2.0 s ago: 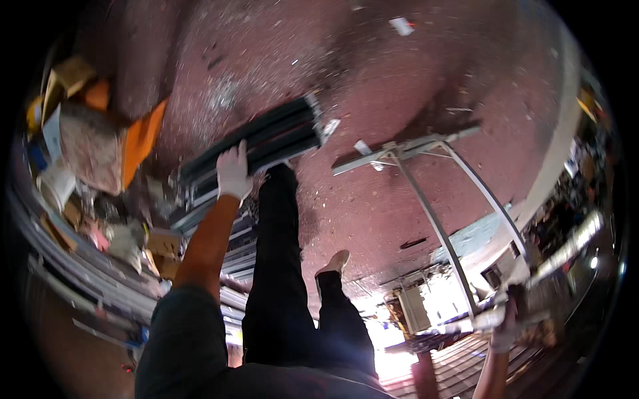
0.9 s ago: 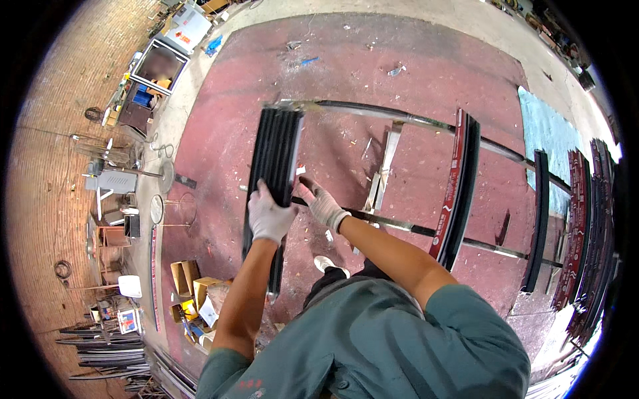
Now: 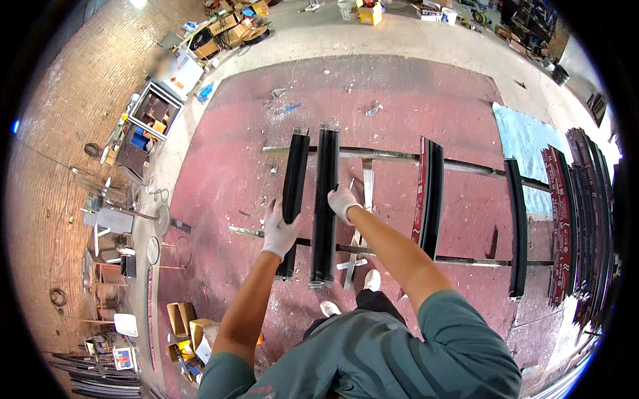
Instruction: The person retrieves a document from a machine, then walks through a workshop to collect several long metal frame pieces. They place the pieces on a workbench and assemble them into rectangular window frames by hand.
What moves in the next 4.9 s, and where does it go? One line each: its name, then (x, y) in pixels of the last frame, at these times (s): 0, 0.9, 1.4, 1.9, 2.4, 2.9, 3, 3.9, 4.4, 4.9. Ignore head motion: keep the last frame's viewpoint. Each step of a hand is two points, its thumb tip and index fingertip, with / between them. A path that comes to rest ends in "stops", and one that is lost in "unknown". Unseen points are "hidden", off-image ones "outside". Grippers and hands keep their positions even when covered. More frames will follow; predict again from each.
black metal frame piece with red film and corner connectors: (293, 199) (286, 211) stops
black metal frame piece with red film and corner connectors: (324, 204) (388, 332) (435, 369) (492, 370) (509, 367) (484, 353) (479, 355) (445, 337) (443, 329) (442, 322)
black metal frame piece with red film: (429, 199) (429, 199) (429, 199) (429, 199) (429, 199) (429, 199) (417, 218) (418, 221) (419, 228) (421, 235)
left hand: (296, 220)/(276, 201) (351, 322)/(358, 322) (406, 346)/(412, 338) (460, 355)/(462, 354) (423, 326)/(425, 319) (385, 264)/(387, 270) (390, 263)/(393, 268) (385, 270)/(386, 252) (381, 288)/(384, 265) (372, 315)/(386, 269)
right hand: (326, 199)/(331, 198) (393, 317)/(394, 304) (442, 383)/(447, 365) (501, 371)/(496, 360) (523, 379)/(522, 374) (505, 374)/(503, 368) (501, 374)/(498, 368) (472, 343)/(467, 335) (469, 331)/(463, 327) (466, 325)/(462, 321)

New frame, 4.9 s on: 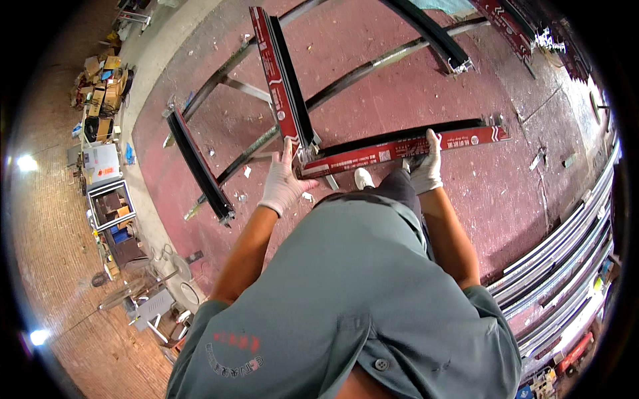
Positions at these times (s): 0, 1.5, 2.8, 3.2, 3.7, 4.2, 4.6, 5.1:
black metal frame piece with red film and corner connectors: (401, 147) (398, 134) (398, 132) (400, 131) (403, 122) (403, 125) (404, 123) (392, 120)
black metal frame piece with red film: (283, 85) (286, 94) (284, 90) (283, 72) (277, 71) (280, 75) (271, 72) (263, 86)
left hand: (315, 187)/(285, 137) (302, 175)/(287, 138) (298, 169)/(290, 137) (303, 169)/(295, 141) (284, 121)/(268, 112) (291, 88)/(275, 84) (284, 90)/(272, 89) (277, 100)/(265, 94)
right hand: (429, 132)/(424, 132) (426, 117)/(419, 119) (425, 114)/(418, 117) (458, 117)/(448, 106) (446, 114)/(435, 110) (444, 114)/(432, 113) (445, 111)/(428, 106) (432, 102)/(418, 101)

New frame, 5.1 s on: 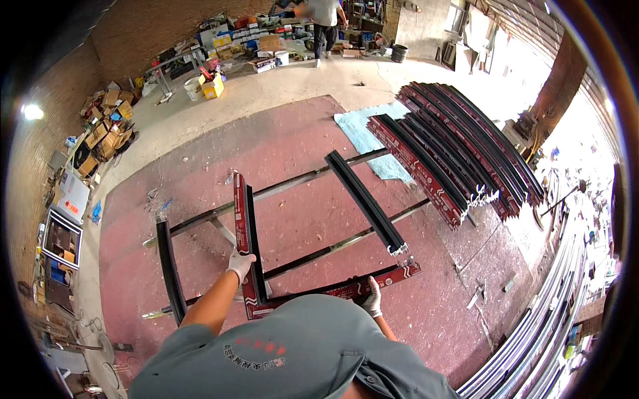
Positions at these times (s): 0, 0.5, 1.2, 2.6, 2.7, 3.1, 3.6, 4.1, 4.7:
black metal frame piece with red film and corner connectors: (339, 291) (330, 287) (336, 283) (335, 278) (334, 280) (330, 285) stops
black metal frame piece with red film: (247, 242) (234, 250) (239, 244) (254, 247) stops
left hand: (255, 258)/(246, 249) (244, 265)/(231, 258) (246, 263)/(228, 255) (345, 286)/(338, 272) (346, 286)/(335, 277) (347, 286)/(337, 273) stops
right hand: (372, 279)/(361, 278) (362, 273)/(354, 271) (380, 264)/(367, 262) (390, 228)/(389, 224) (384, 225)/(385, 222) (375, 221)/(376, 214) (372, 208)/(376, 196) stops

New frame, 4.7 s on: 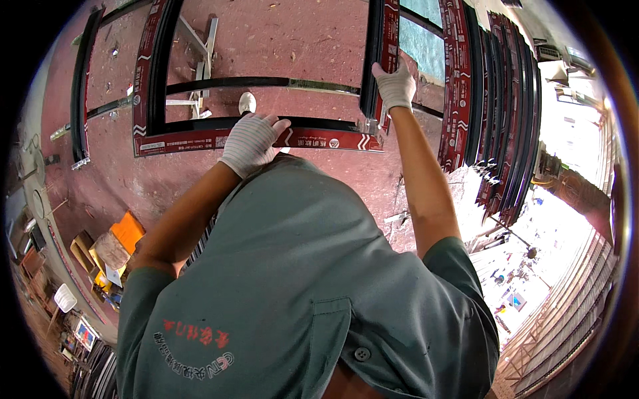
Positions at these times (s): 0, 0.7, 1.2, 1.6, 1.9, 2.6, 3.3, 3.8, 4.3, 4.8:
black metal frame piece with red film: (381, 55) (386, 48) (383, 45) (379, 61) (389, 56) (381, 68) (378, 65) (379, 71) (376, 76) (380, 79)
right hand: (378, 65)/(391, 61) (383, 67)/(397, 61) (382, 67)/(394, 62) (375, 73)/(388, 68) (385, 72)/(401, 68) (380, 73)/(395, 67) (379, 76)/(395, 70) (378, 78)/(392, 71) (371, 76)/(385, 69) (383, 87)/(388, 85)

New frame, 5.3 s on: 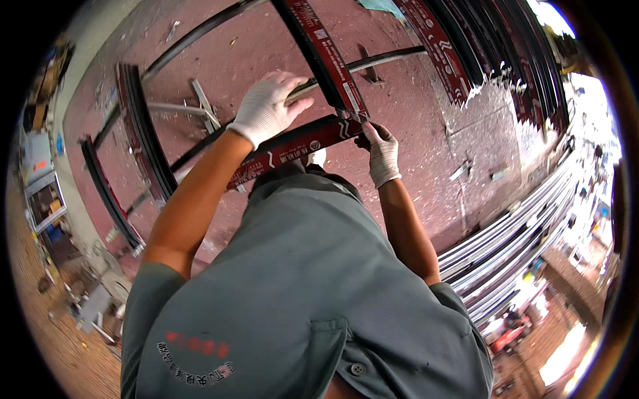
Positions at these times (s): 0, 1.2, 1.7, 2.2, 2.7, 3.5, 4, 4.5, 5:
black metal frame piece with red film and corner connectors: (106, 198) (106, 198) (106, 198) (106, 198) (106, 198) (106, 198) (106, 198) (106, 198) (136, 167)
black metal frame piece with red film and corner connectors: (270, 158) (278, 157) (280, 150) (273, 161) (274, 158) (241, 168) stops
black metal frame piece with red film: (321, 52) (326, 49) (331, 55) (331, 62) (331, 61) (321, 29) stops
left hand: (309, 100)/(305, 81) (360, 78)/(352, 66) (364, 80)/(351, 75) (369, 87)/(353, 82) (364, 87)/(354, 77) (216, 203)/(214, 201) (234, 282)/(237, 284) (213, 304)/(213, 302) (159, 310)/(156, 309)
right hand: (366, 123)/(363, 123) (368, 123)/(365, 123) (370, 125)/(369, 124) (381, 124)/(367, 109) (380, 118)/(360, 101) (368, 145)/(363, 130) (257, 184)/(238, 167) (128, 223)/(118, 211) (128, 161)/(139, 155)

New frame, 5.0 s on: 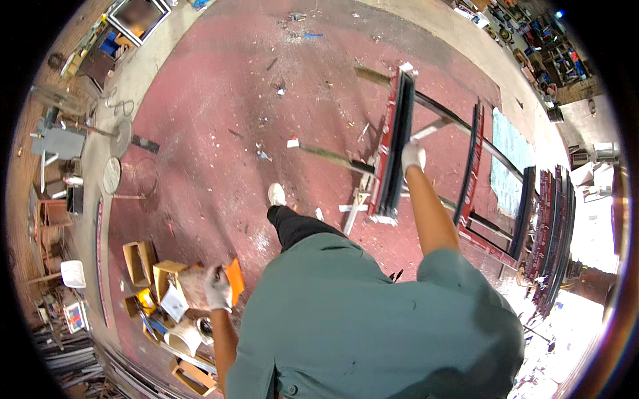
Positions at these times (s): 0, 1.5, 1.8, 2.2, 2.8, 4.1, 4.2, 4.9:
black metal frame piece with red film and corner connectors: (393, 145) (362, 29) outside (431, 2) (493, 59) (511, 128) stops
left hand: (218, 270)/(218, 265) outside/(340, 6) outside outside (496, 43)/(496, 48) (524, 151)/(520, 151) stops
right hand: (410, 139)/(409, 145) (364, 40)/(363, 48) (380, 16)/(377, 23) (436, 4)/(442, 6) (492, 66)/(493, 74) (480, 99)/(477, 107) (479, 100)/(477, 108) (478, 106)/(474, 113)

